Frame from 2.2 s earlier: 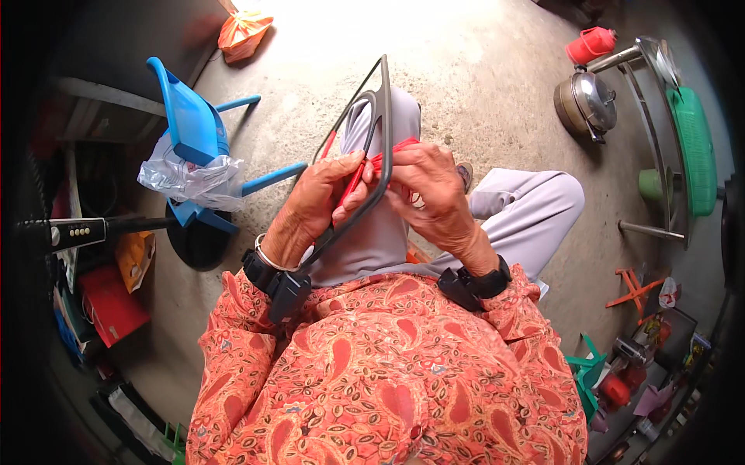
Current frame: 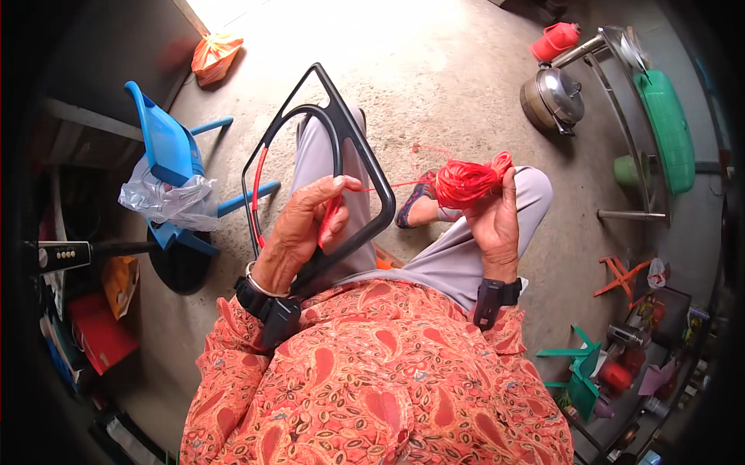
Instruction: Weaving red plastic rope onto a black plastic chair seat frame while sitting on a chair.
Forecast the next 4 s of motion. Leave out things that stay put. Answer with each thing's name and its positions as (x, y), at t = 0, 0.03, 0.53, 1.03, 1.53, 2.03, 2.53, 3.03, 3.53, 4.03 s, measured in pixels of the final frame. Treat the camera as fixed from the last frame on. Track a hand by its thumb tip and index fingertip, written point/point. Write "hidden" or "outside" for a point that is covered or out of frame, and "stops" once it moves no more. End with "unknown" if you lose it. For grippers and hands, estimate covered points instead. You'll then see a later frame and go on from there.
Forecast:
black plastic chair seat frame: (314, 177) (314, 177) (305, 187) (336, 174) (338, 181) (326, 181) (311, 181) stops
bundle of red plastic rope: (470, 183) (470, 182) (548, 159) (604, 195) (608, 230) (449, 214) (416, 227) (408, 209) (426, 186) (369, 187)
left hand: (338, 176)/(359, 187) (337, 176)/(359, 188) (318, 174)/(331, 195) (389, 175)/(400, 195) (391, 188)/(404, 210) (388, 202)/(387, 212) (382, 207)/(382, 214) (386, 214)/(386, 218) (387, 213)/(388, 214) (378, 199)/(392, 219)
right hand: (516, 170)/(497, 160) (512, 170)/(495, 160) (576, 170)/(570, 154) (625, 183)/(615, 166) (621, 212)/(607, 196) (450, 214)/(444, 199) (420, 229)/(411, 217) (429, 198)/(418, 177) (429, 185)/(435, 151) (388, 197)/(382, 173)

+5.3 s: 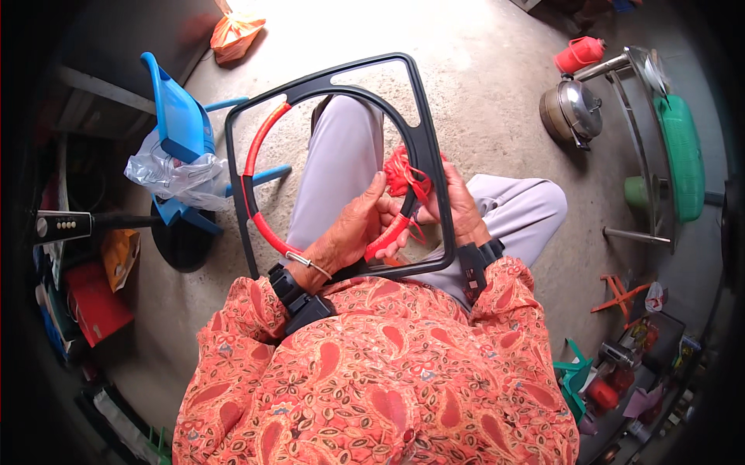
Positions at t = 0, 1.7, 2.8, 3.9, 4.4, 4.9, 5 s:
bundle of red plastic rope: (406, 174) (435, 209) (386, 187) (492, 182) (577, 254) (548, 253) (559, 264)
left hand: (375, 174)/(407, 213) (388, 193)/(390, 206) (374, 167)/(393, 189) (351, 161)/(387, 196) (382, 190)/(392, 199) (394, 190)/(394, 203) (393, 187)/(397, 203)
right hand: (445, 160)/(426, 154) (446, 213)/(437, 188) (399, 168)/(395, 176) (533, 164)/(511, 162) (588, 235)/(583, 227) (534, 248)/(536, 242) (547, 257)/(548, 252)

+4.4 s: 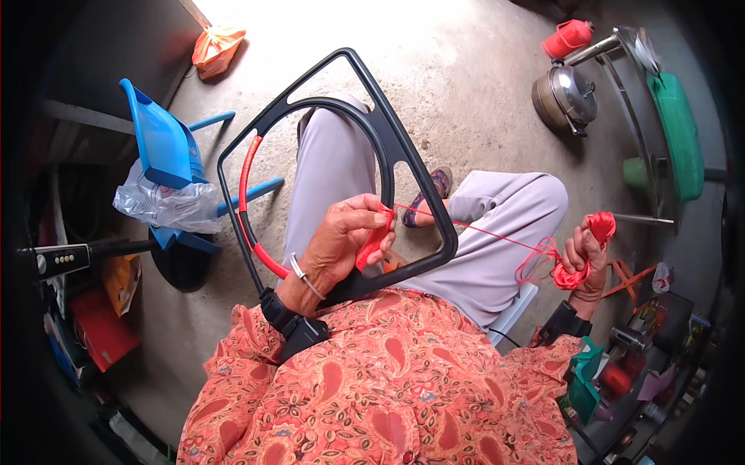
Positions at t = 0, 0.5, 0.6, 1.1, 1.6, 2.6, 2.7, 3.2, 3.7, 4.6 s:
bundle of red plastic rope: (582, 251) (553, 253) (564, 263) (559, 260) (453, 239) (416, 260) (425, 257) (400, 225) (389, 218) (519, 210)
left hand: (374, 202)/(385, 210) (387, 201)/(388, 214) (386, 198)/(391, 214) (378, 192)/(385, 204) (381, 204)/(384, 213) (395, 221)/(397, 227) (395, 221)/(397, 226) (387, 213)/(399, 216) (373, 200)/(394, 211) (354, 187)/(397, 226)
right hand: (593, 231)/(587, 223) (538, 249)/(540, 242) (552, 257)/(553, 251) (541, 250)/(547, 242) (451, 241)/(440, 207) (413, 278)/(407, 258) (421, 266)/(415, 254) (411, 217)/(416, 215) (418, 186)/(411, 182) (557, 175)/(537, 188)

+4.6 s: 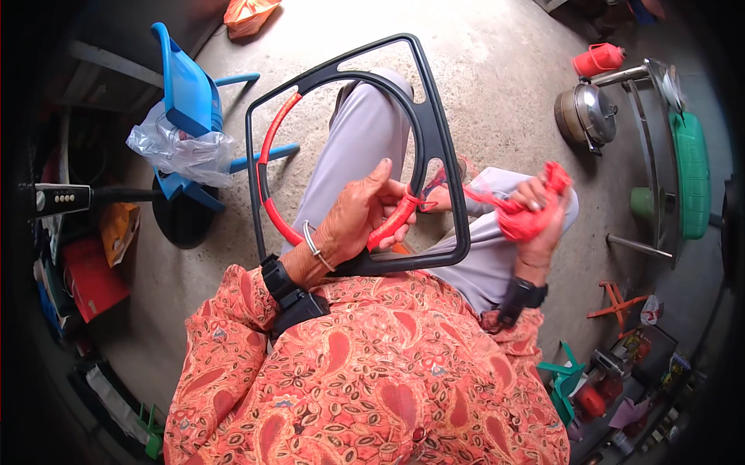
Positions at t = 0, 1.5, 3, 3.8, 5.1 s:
bundle of red plastic rope: (531, 207) (560, 236) (451, 217) (411, 182) (557, 250)
left hand: (378, 157)/(414, 202) (417, 205)/(414, 211) (416, 199)/(416, 203) (415, 183)/(419, 210) (402, 184)/(412, 210)
right hand: (571, 180)/(551, 189) (557, 225)/(559, 209) (433, 222)/(441, 199) (405, 155)/(423, 133) (590, 228)/(573, 223)

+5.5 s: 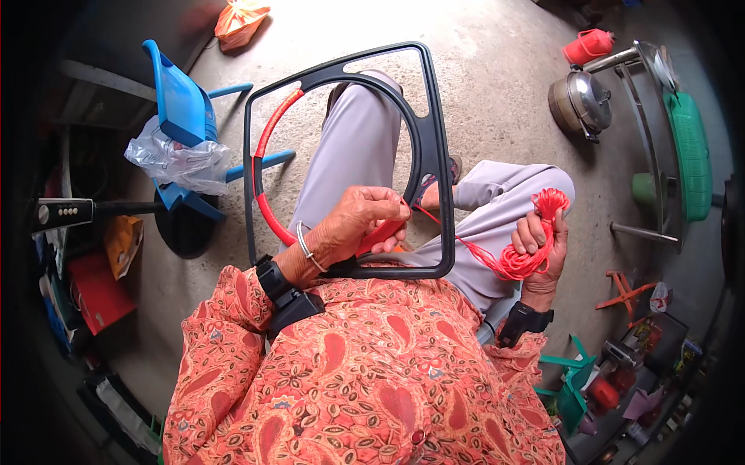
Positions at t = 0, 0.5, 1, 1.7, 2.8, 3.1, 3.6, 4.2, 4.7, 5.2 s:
bundle of red plastic rope: (533, 237) (536, 241) (543, 255) (552, 264) (478, 216) (434, 217) (425, 214) (432, 220) (421, 192) (411, 180)
left hand: (405, 208)/(403, 215) (402, 202)/(406, 211) (404, 190)/(408, 204) (417, 216)/(413, 219) (397, 192)/(404, 210) (398, 189)/(403, 207) (402, 189)/(405, 205) (405, 192)/(409, 208) (405, 194)/(409, 208) (399, 199)/(406, 210)
right hand: (565, 207)/(544, 227) (565, 212)/(543, 219) (570, 232)/(543, 230) (580, 243)/(561, 239) (486, 208)/(482, 196) (449, 213)/(438, 199) (440, 212)/(424, 198) (430, 234)/(436, 185) (416, 184)/(424, 159) (459, 129)/(455, 121)

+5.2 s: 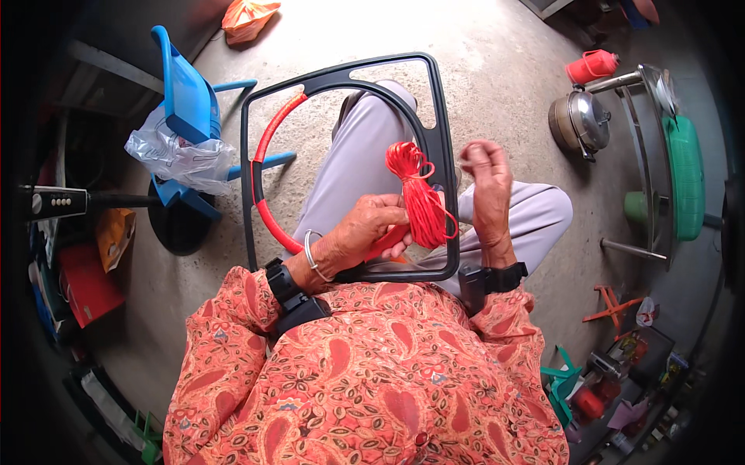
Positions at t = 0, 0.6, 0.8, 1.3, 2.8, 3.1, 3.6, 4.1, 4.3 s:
black plastic chair seat frame: (346, 170) (360, 182) (359, 182) (358, 180) (353, 177) (343, 176) (348, 172) (375, 174) (387, 176)
bundle of red plastic rope: (420, 195) (422, 213) (416, 201) (411, 193) (452, 204) (428, 221) (445, 225) (456, 224) (467, 233)
left hand: (408, 214)/(414, 224) (413, 224)/(420, 243) (412, 225)/(421, 236) (411, 220)/(418, 232) (391, 195)/(405, 210) (386, 195)/(403, 212) (396, 199)/(396, 204) (416, 202)/(414, 202) (430, 220)/(427, 218)
right hand: (469, 147)/(465, 139) (434, 204)/(386, 188) (454, 209)/(397, 196) (448, 187)/(413, 182) (434, 196)/(427, 186) (413, 214)/(409, 210) (429, 219)/(432, 221) (454, 213)/(446, 212) (467, 224)/(455, 222)

